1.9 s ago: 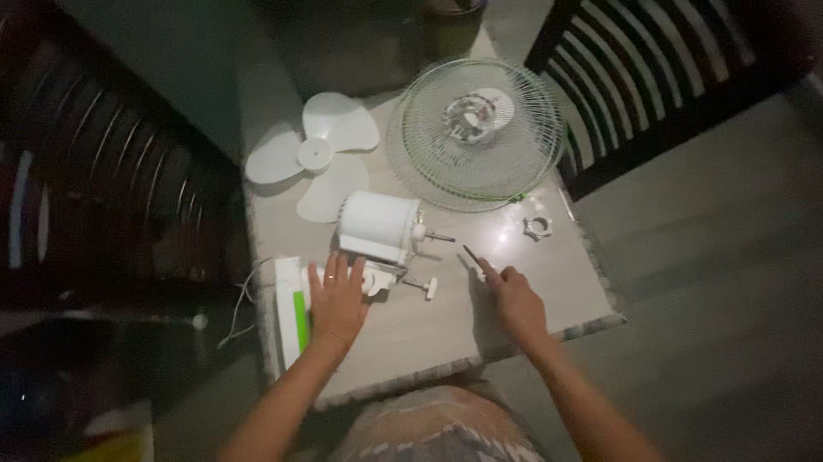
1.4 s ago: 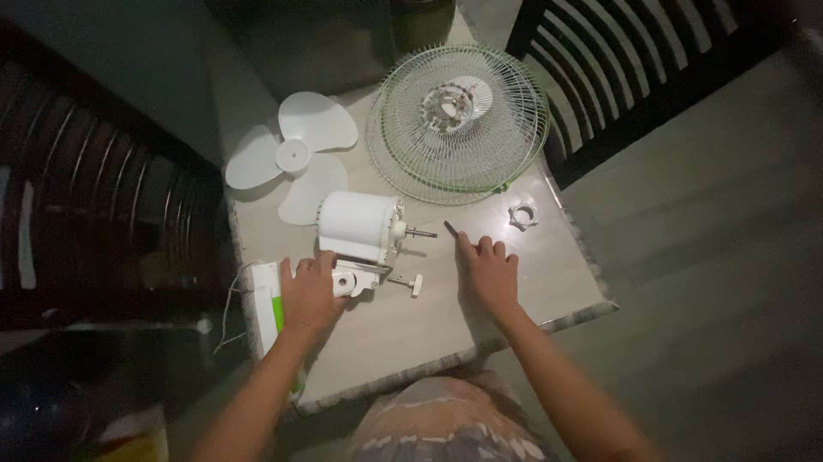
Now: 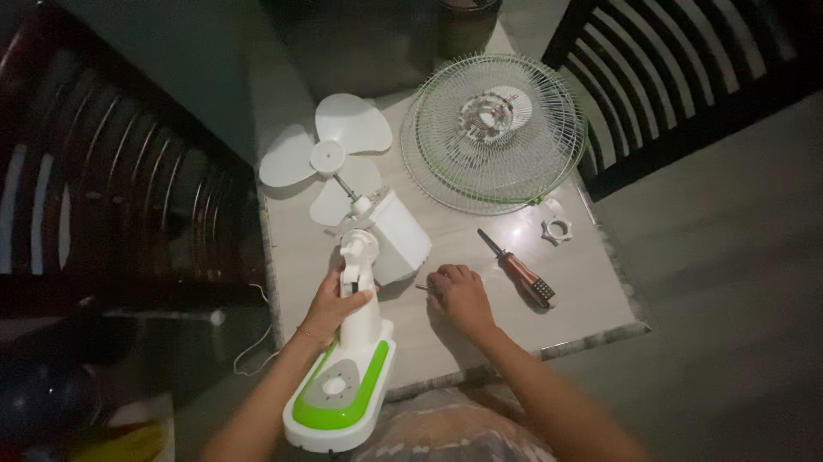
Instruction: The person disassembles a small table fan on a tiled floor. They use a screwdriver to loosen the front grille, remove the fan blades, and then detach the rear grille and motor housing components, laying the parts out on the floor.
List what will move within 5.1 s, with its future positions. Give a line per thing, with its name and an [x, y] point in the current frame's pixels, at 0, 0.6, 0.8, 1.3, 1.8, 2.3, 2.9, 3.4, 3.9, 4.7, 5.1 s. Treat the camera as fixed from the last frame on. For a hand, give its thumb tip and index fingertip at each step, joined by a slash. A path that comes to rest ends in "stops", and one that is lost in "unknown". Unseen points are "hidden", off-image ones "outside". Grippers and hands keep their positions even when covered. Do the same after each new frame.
white and green fan body with motor: [359, 298] [357, 302] [362, 302] [371, 280] [369, 271] [375, 271] [379, 272] [383, 272] [381, 269] [374, 270] [376, 259]
left hand: [369, 294]/[364, 266] [353, 290]/[358, 277] [365, 292]/[363, 272] [386, 294]/[374, 254] [388, 295]/[378, 252] [388, 294]/[383, 254] [392, 299]/[389, 255] [390, 298]/[393, 257] [387, 297]/[388, 255] [381, 281]/[375, 250] [345, 274]/[326, 238]
right hand: [433, 299]/[432, 280] [436, 298]/[434, 274] [436, 297]/[433, 274] [432, 273]/[433, 257] [419, 269]/[411, 263] [428, 272]/[421, 276] [421, 279]/[417, 287] [422, 282]/[416, 288] [418, 278]/[413, 285] [434, 262]/[431, 270] [495, 227]/[504, 210]

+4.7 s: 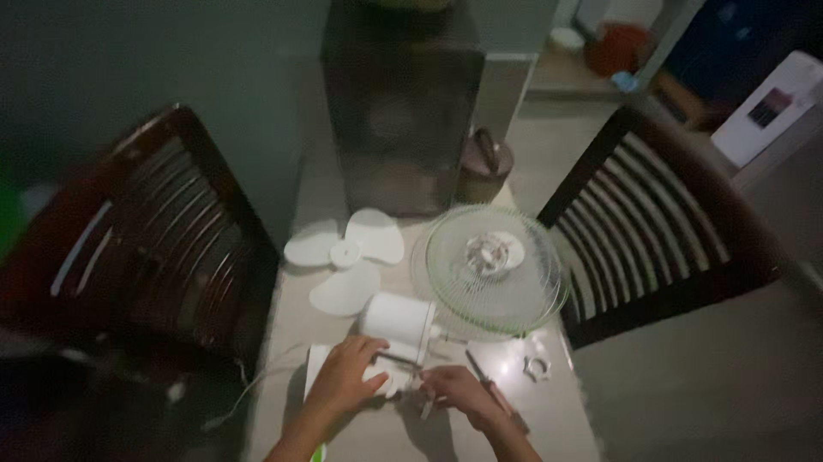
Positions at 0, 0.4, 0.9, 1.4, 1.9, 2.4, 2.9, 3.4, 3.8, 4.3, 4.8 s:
white and green fan body with motor: [373, 370] [376, 361] [367, 367] [376, 368] [354, 383] [357, 377] [368, 375] [364, 375] [367, 370] [371, 372] [358, 365]
left hand: [381, 380]/[382, 349] [345, 368]/[338, 330] [336, 381]/[328, 346] [343, 385]/[332, 349] [332, 390]/[318, 348] [331, 387]/[319, 346] [348, 400]/[343, 357] [373, 408]/[365, 367] [378, 390]/[373, 375] [390, 363]/[379, 364] [360, 399]/[361, 362]
right hand: [430, 374]/[425, 383] [490, 352]/[499, 338] [491, 388]/[499, 386] [501, 406]/[504, 382] [454, 384]/[459, 339] [450, 380]/[455, 335] [480, 388]/[487, 350] [437, 419]/[428, 405] [425, 396]/[418, 385] [416, 395]/[417, 393] [387, 377]/[387, 372]

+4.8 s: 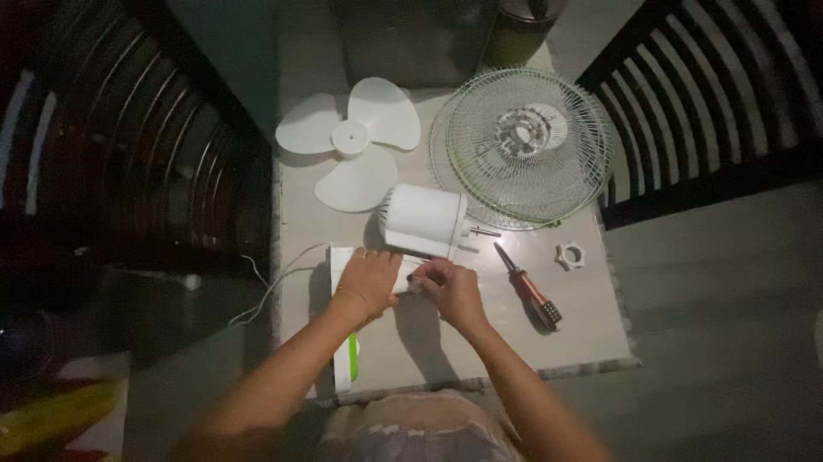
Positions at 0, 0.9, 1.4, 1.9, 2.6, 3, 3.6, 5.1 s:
left hand: [394, 303]/[392, 266] [397, 301]/[394, 267] [400, 299]/[393, 264] [399, 299]/[393, 263] [398, 298]/[393, 264] [402, 297]/[392, 264] [407, 300]/[401, 264] [408, 285]/[397, 240]
right hand: [421, 281]/[421, 276] [417, 277]/[415, 274] [414, 281]/[416, 275] [414, 275]/[415, 277] [414, 273]/[415, 272] [415, 277]/[416, 272] [432, 273]/[429, 280] [432, 256]/[432, 261]

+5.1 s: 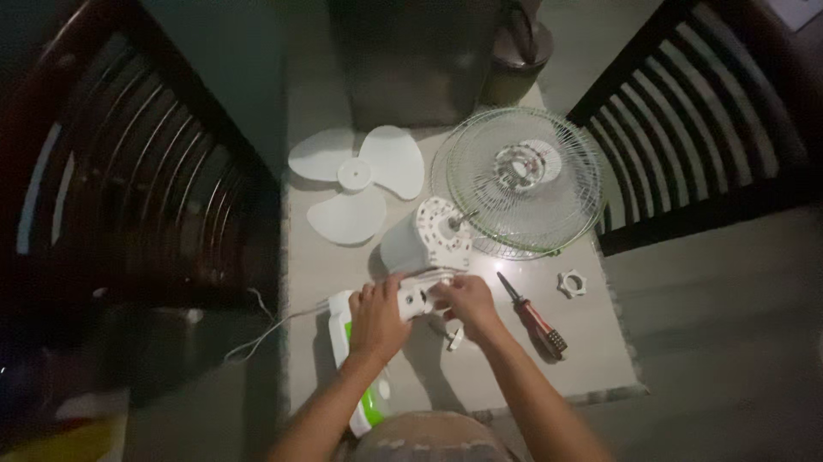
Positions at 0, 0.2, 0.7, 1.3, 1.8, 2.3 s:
bolt with white knob: [451, 336] [451, 336] [440, 333] [438, 310] [429, 307] [424, 305]
left hand: [412, 320]/[401, 277] [409, 322]/[402, 273] [407, 324]/[399, 279] [402, 321]/[384, 273] [403, 324]/[388, 274] [408, 322]/[392, 275]
right hand: [435, 291]/[435, 295] [433, 287]/[434, 291] [448, 356]/[442, 336] [441, 309]/[436, 302] [431, 307]/[429, 298] [426, 306]/[425, 293]

